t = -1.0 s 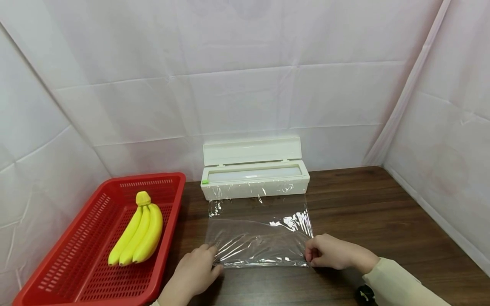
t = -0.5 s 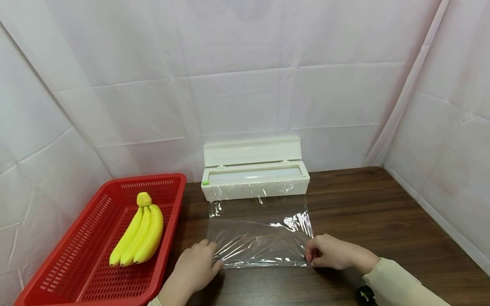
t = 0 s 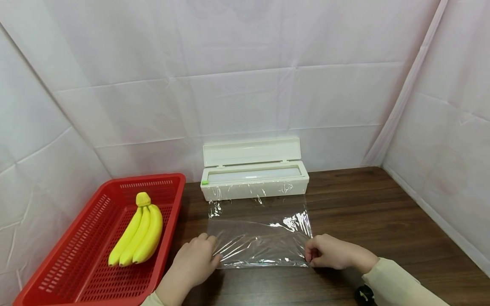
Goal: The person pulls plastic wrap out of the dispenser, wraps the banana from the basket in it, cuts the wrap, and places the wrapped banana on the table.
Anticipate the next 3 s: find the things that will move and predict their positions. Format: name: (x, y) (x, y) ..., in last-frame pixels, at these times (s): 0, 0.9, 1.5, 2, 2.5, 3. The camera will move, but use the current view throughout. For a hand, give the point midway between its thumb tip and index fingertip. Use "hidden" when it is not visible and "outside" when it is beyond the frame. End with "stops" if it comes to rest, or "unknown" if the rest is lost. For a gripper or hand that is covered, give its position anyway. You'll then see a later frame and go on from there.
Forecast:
left hand: (220, 251) (214, 235) (211, 226) (207, 216) (202, 211) (196, 205)

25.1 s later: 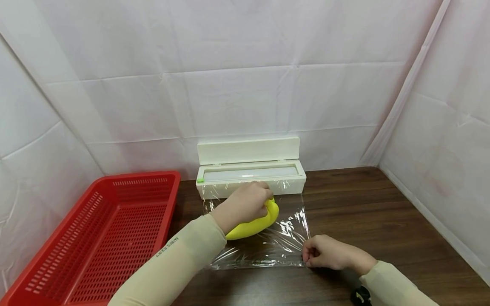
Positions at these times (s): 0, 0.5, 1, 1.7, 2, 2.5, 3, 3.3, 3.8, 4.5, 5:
bunch of yellow bananas: (250, 220) (254, 217) (256, 216) (257, 215) stops
left hand: (267, 204) (275, 201) (284, 195) (287, 193) (289, 193) (291, 194) (291, 196) (291, 196) (285, 194) (276, 198) (266, 202)

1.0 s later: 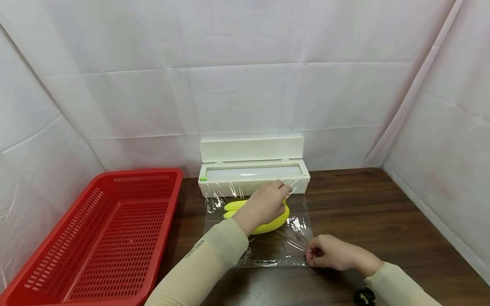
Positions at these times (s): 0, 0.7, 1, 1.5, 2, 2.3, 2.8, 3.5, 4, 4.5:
left hand: (287, 195) (291, 193) (292, 193) (295, 194) (295, 196) (295, 196) (289, 194) (279, 197) (270, 201) (264, 203)

